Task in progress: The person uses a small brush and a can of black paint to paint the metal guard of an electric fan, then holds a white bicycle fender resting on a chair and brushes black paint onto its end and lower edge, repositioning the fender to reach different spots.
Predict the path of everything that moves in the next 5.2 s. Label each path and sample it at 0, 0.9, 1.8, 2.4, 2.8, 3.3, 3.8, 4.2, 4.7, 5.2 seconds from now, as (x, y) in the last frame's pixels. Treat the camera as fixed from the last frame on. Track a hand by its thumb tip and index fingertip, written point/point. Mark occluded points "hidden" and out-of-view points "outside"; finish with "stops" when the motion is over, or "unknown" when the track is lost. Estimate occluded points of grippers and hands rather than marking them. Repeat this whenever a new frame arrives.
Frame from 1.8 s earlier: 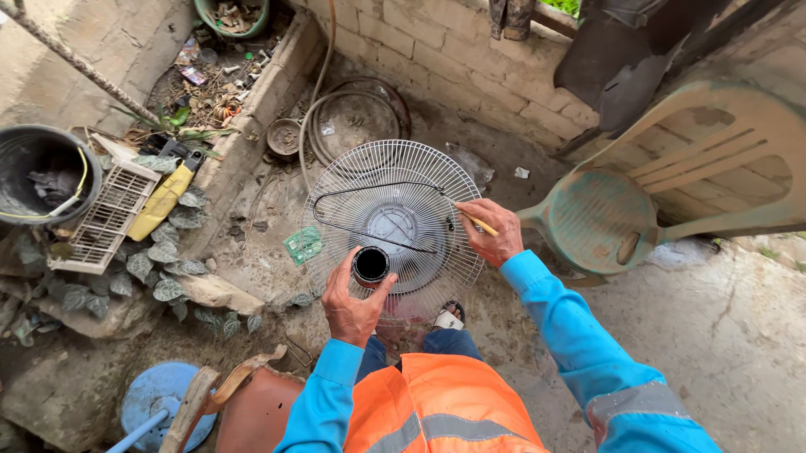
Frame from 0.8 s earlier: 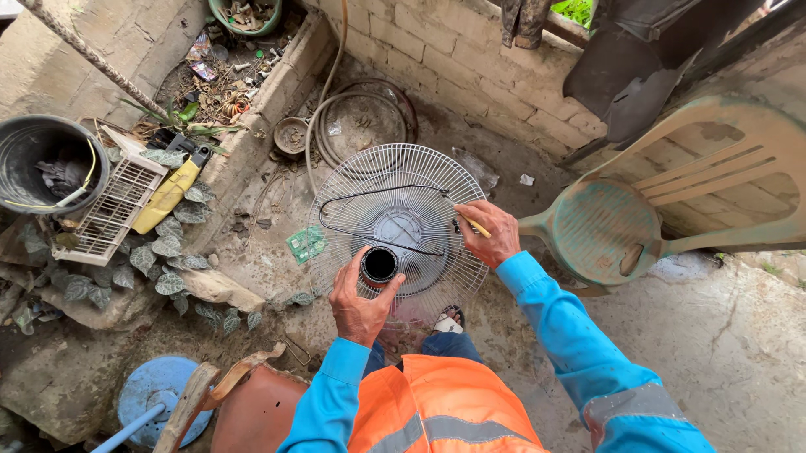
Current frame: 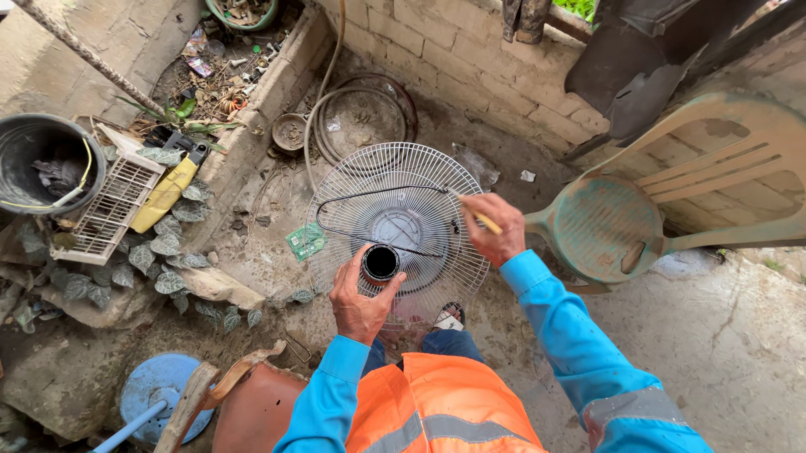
small can of black paint: (380, 263) (382, 259) (427, 197) (421, 200) (415, 210) (410, 236) (412, 244) stops
small wooden-handled paintbrush: (476, 214) (493, 179) (493, 153) (488, 155) (499, 155) (472, 221) (473, 221) (470, 219) stops
left hand: (401, 276)/(369, 245) (403, 270)/(369, 242) (450, 196)/(410, 186) (446, 195)/(406, 192) (438, 205)/(399, 203) (433, 228)/(393, 232) (434, 236)/(394, 237) stops
right hand: (464, 209)/(461, 198) (478, 181)/(472, 172) (485, 162)/(476, 157) (483, 165)/(473, 160) (491, 166)/(483, 165) (470, 228)/(459, 224) stops

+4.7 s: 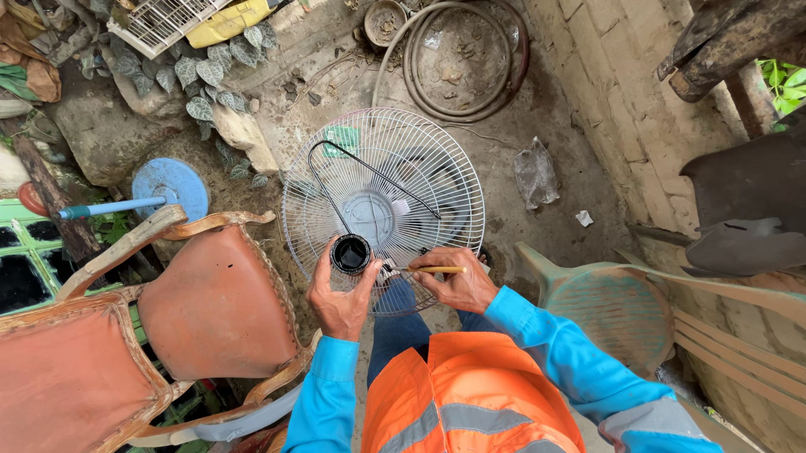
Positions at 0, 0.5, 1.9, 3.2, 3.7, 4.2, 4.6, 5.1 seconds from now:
small can of black paint: (350, 254) (352, 259) (335, 270) (294, 276) (289, 273) (301, 279) (304, 277) (303, 271)
small wooden-handled paintbrush: (426, 269) (424, 265) (420, 284) (332, 202) (331, 213) (374, 280) (406, 307) (389, 250)
left hand: (377, 262)/(338, 236) (377, 265)/(337, 240) (361, 277)/(320, 254) (315, 280)/(276, 260) (310, 278)/(272, 256) (324, 283)/(284, 261) (326, 282)/(287, 260) (325, 276)/(286, 254)
right hand: (416, 276)/(411, 266) (416, 271)/(411, 262) (413, 290)/(403, 280) (321, 208)/(315, 199) (322, 222)/(315, 218) (364, 284)/(350, 276) (401, 304)/(382, 293) (373, 255)/(360, 245)

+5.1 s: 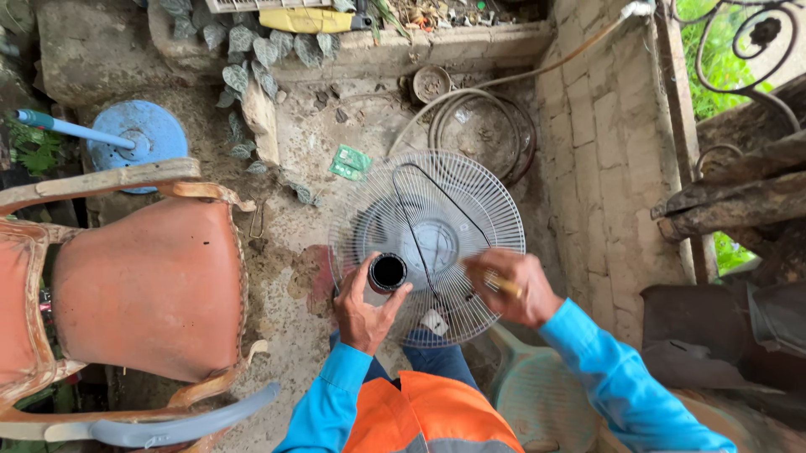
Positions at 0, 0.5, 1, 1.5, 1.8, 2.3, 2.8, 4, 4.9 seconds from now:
small can of black paint: (387, 274) (366, 259) (354, 252) (366, 259) (380, 265) (395, 278) (385, 284) (392, 294) (422, 326)
small wooden-handled paintbrush: (495, 281) (436, 172) (410, 178) (426, 226) (450, 274) (471, 338) (466, 187) (576, 284) (576, 337)
left hand: (406, 285)/(375, 253) (384, 272)/(355, 238) (371, 267)/(342, 231) (383, 272)/(355, 237) (398, 278)/(368, 242) (415, 289)/(384, 257) (405, 295)/(373, 264) (413, 302)/(383, 272) (442, 339)/(413, 306)
right hand: (474, 280)/(467, 267) (425, 172)/(427, 164) (400, 177)/(400, 169) (415, 230)/(409, 221) (442, 276)/(432, 263) (465, 336)/(452, 318) (451, 189)/(447, 178) (560, 279)/(559, 269) (562, 333)/(562, 322)

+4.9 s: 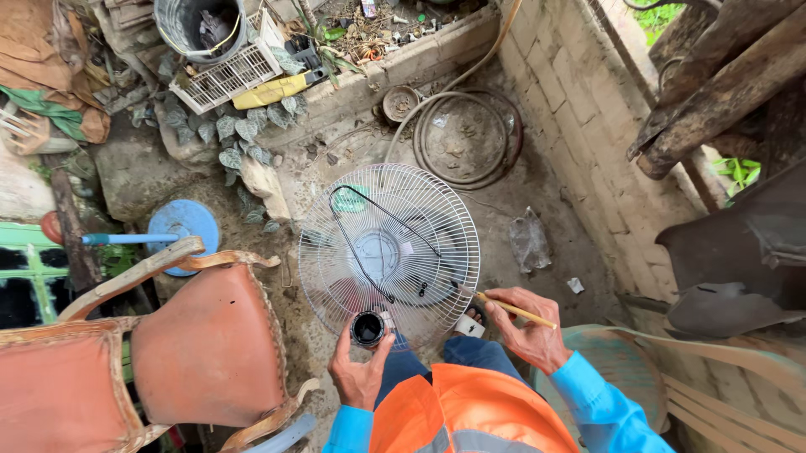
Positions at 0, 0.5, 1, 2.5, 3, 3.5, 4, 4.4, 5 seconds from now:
small can of black paint: (368, 330) (373, 331) (368, 334) (330, 369) (271, 440) outside outside outside outside
small wooden-handled paintbrush: (504, 306) (502, 308) (486, 319) (420, 363) (338, 440) outside outside outside outside
left hand: (388, 337)/(357, 313) (393, 339)/(361, 316) (389, 341)/(356, 318) (349, 375)/(318, 353) (290, 443)/(257, 424) outside outside outside outside
right hand: (488, 304)/(488, 294) (487, 306)/(484, 295) (471, 320)/(469, 309) (408, 367)/(405, 353) (326, 437)/(324, 423) outside outside outside outside

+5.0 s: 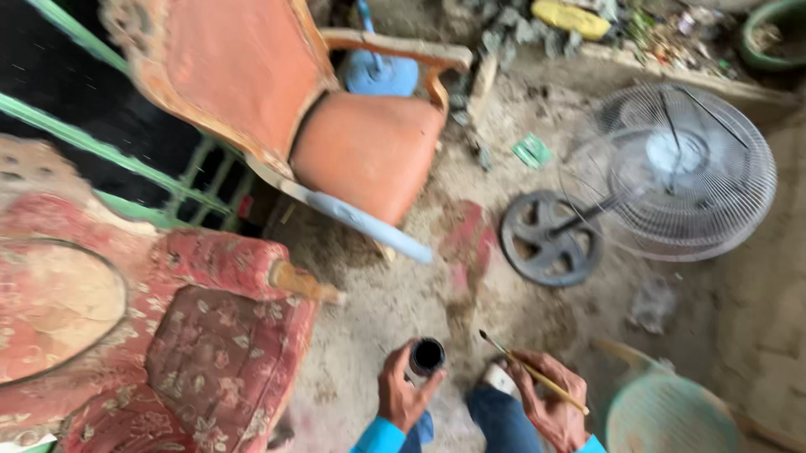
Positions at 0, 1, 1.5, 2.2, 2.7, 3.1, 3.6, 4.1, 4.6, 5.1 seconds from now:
small can of black paint: (426, 359) (430, 292) (420, 277) (433, 285) (433, 286) (429, 284) (418, 279) stops
small wooden-handled paintbrush: (534, 372) (481, 287) (466, 266) (454, 278) (452, 280) (457, 276) (464, 289) (450, 294) stops
left hand: (444, 369)/(417, 334) (441, 292)/(428, 276) (430, 275)/(417, 262) (440, 287)/(430, 273) (440, 287)/(430, 273) (438, 284)/(425, 269) (427, 281)/(415, 270) stops
right hand: (515, 365)/(514, 354) (473, 285)/(471, 282) (458, 266)/(457, 266) (445, 281)/(445, 280) (443, 283)/(442, 280) (448, 279)/(447, 276) (454, 283)/(453, 280) (443, 286)/(441, 283) stops

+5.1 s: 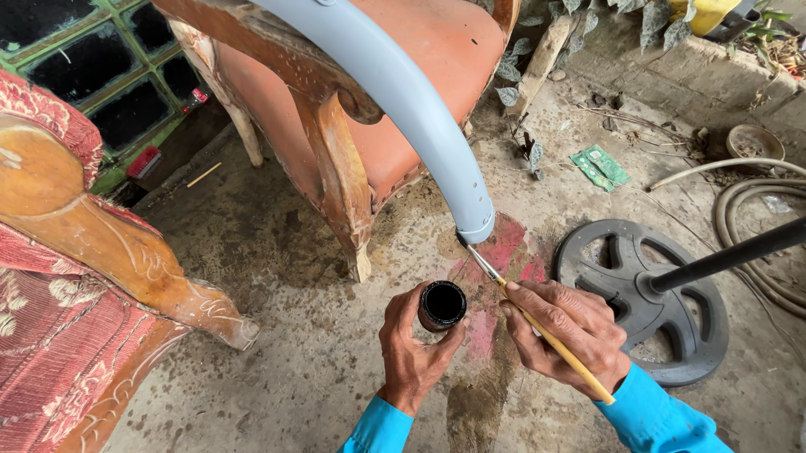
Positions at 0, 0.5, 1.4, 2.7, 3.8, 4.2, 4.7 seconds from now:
small wooden-handled paintbrush: (538, 325) (550, 328) (547, 327) (541, 326) (548, 324) (555, 324) (540, 324)
right hand: (511, 306)/(514, 284) (523, 307)/(527, 290) (522, 309)/(524, 287) (517, 308)/(519, 283) (523, 309)/(526, 284) (528, 306)/(531, 284) (519, 309)/(521, 287)

